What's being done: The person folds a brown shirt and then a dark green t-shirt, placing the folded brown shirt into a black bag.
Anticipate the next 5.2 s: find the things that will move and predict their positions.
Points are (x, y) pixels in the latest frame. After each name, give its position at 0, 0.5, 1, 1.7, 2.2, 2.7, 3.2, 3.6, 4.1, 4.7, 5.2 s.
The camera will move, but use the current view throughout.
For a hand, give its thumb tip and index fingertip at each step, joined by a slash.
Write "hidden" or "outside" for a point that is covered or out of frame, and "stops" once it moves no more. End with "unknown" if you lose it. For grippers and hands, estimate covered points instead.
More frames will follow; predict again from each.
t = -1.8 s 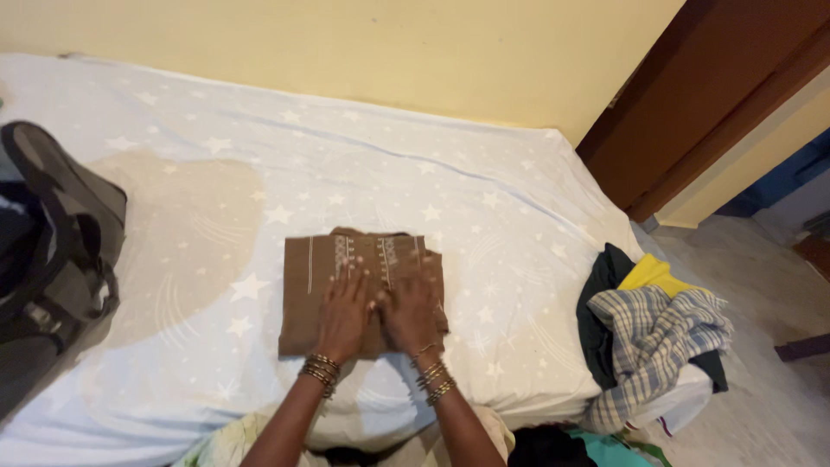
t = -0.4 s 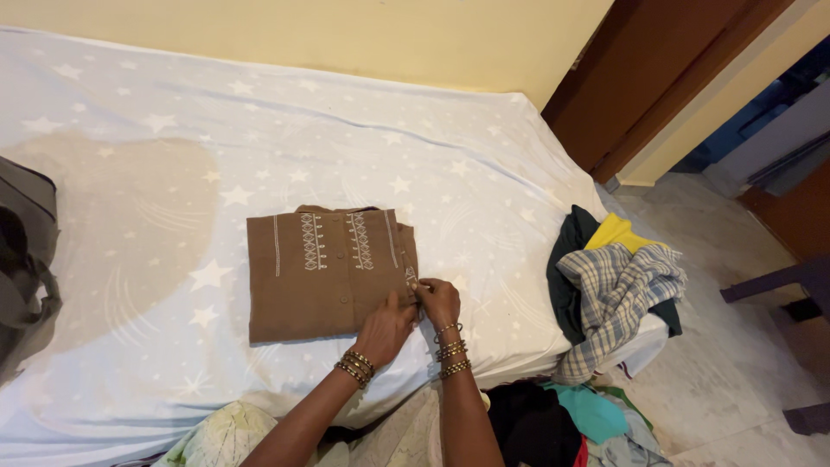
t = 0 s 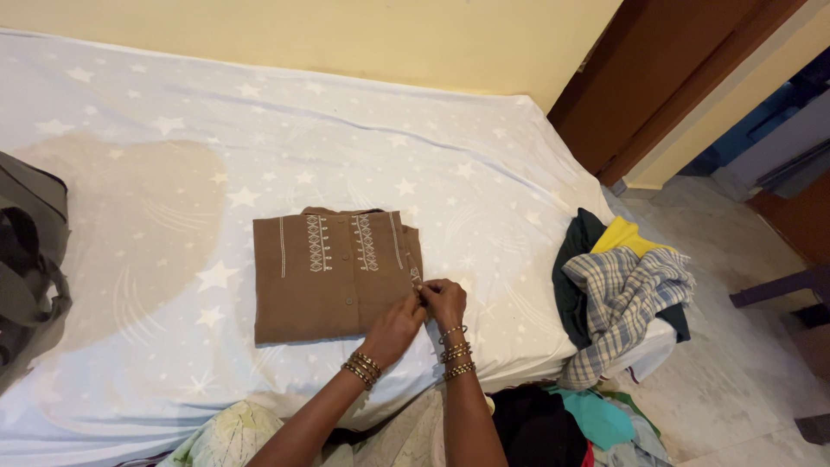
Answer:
left hand: (415, 323)/(417, 317) (419, 327)/(423, 315) (409, 339)/(419, 333) (230, 323)/(227, 308) (272, 310)/(267, 308) (259, 316)/(276, 301) (244, 312)/(255, 309) (261, 323)/(258, 323) (268, 293)/(239, 269) (337, 303)/(329, 271) (335, 285)/(323, 253)
right hand: (421, 286)/(424, 286) (419, 293)/(418, 289) (409, 303)/(413, 313) (408, 297)/(412, 311) (411, 297)/(412, 310) (405, 300)/(407, 310) (409, 295)/(412, 305) (405, 300)/(419, 316) (401, 296)/(426, 281) (330, 309)/(337, 274) (348, 290)/(360, 255)

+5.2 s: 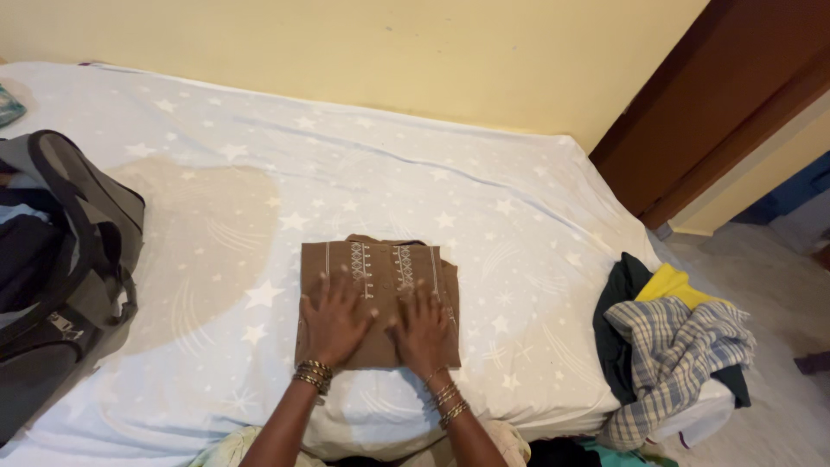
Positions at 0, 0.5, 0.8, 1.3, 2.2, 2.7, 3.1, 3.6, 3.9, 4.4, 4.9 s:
left hand: (374, 315)/(364, 283) (330, 284)/(314, 263) (335, 276)/(319, 241) (383, 290)/(372, 257) (369, 296)/(356, 267) (351, 300)/(334, 269) (383, 321)/(369, 287) (373, 317)/(357, 279) (344, 309)/(329, 273) (389, 316)/(375, 283) (321, 282)/(297, 264)
right hand: (386, 321)/(399, 287) (427, 289)/(430, 278) (444, 285)/(442, 266) (398, 289)/(410, 257) (391, 299)/(397, 277) (418, 292)/(438, 270) (371, 317)/(376, 287) (385, 311)/(388, 280) (415, 293)/(431, 269) (377, 310)/(381, 280) (439, 282)/(457, 278)

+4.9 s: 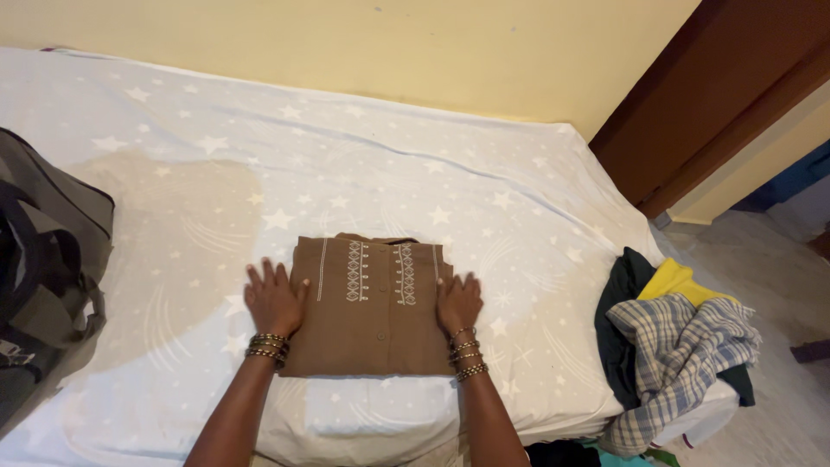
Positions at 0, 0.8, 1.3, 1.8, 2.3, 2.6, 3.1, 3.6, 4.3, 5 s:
brown embroidered shirt: (370, 306) (384, 281) (381, 308) (382, 316) stops
left hand: (310, 280)/(285, 261) (326, 258)/(318, 240) (297, 315)/(315, 299) (382, 337)/(378, 297) (391, 370)/(391, 323) (398, 370)/(396, 332) (397, 372)/(397, 334) (398, 369)/(396, 334) (397, 369)/(393, 329) (298, 319)/(297, 310)
right hand: (436, 281)/(455, 275) (450, 278)/(455, 261) (472, 322)/(460, 316) (382, 317)/(389, 285) (445, 289)/(470, 273) (387, 313)/(389, 282) (403, 273)/(414, 257) (390, 272)/(398, 255) (350, 270)/(382, 240) (451, 342)/(457, 333)

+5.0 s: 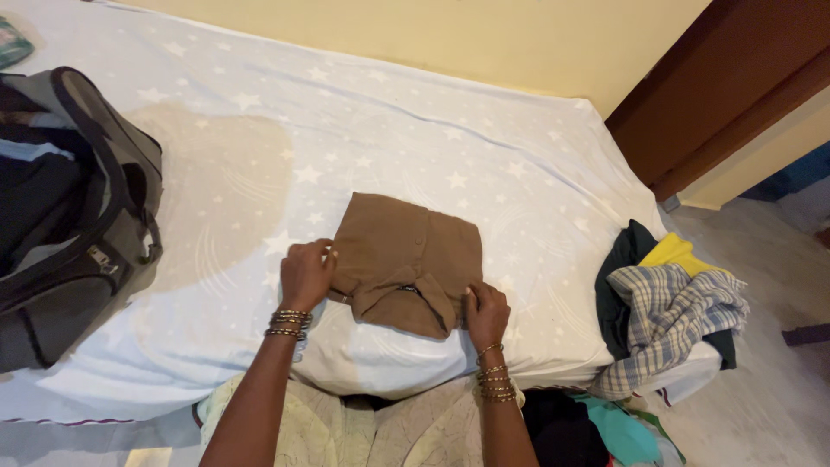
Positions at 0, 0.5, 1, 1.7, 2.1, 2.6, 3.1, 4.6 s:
left hand: (336, 259)/(334, 251) (332, 287)/(340, 274) (350, 288)/(354, 280) (329, 278)/(335, 268) (318, 280)/(322, 269) (380, 302)/(374, 283) (363, 307)/(367, 290) (334, 307)/(348, 287)
right hand: (468, 289)/(473, 282) (381, 322)/(386, 288) (359, 324)/(372, 313) (385, 313)/(391, 305) (378, 324)/(383, 311) (435, 311)/(445, 293) (445, 314)/(438, 297) (394, 324)/(387, 305)

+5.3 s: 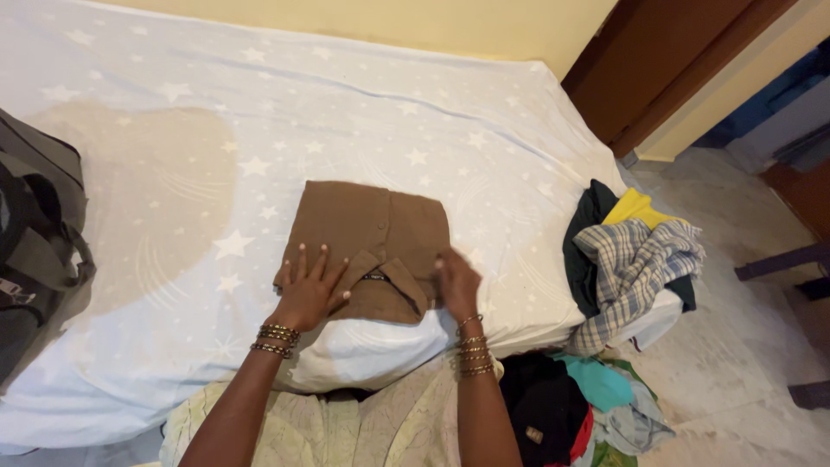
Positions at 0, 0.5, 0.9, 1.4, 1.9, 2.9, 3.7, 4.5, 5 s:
left hand: (350, 295)/(346, 261) (343, 287)/(343, 261) (349, 274)/(351, 249) (417, 325)/(425, 306) (405, 326)/(414, 315) (299, 273)/(279, 291) (283, 277)/(270, 278) (279, 279)/(265, 282) (282, 275)/(275, 282)
right hand: (439, 266)/(440, 252) (420, 284)/(418, 278) (452, 268)/(451, 261) (448, 277)/(457, 271) (444, 283)/(446, 278) (381, 294)/(394, 259) (379, 297)/(389, 261) (373, 299)/(385, 264) (323, 313)/(335, 301)

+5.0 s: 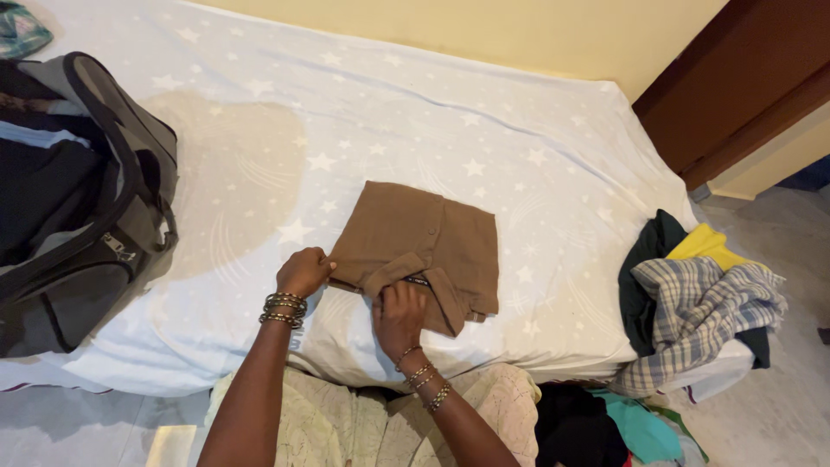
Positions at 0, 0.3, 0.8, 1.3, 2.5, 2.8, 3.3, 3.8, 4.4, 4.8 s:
left hand: (335, 263)/(326, 269) (333, 268)/(321, 268) (331, 269)/(321, 269) (350, 276)/(329, 243) (365, 285)/(349, 245) (364, 257)/(346, 224) (372, 232)/(359, 201) (402, 250)/(409, 226) (371, 210)/(354, 210) (346, 192)/(341, 193)

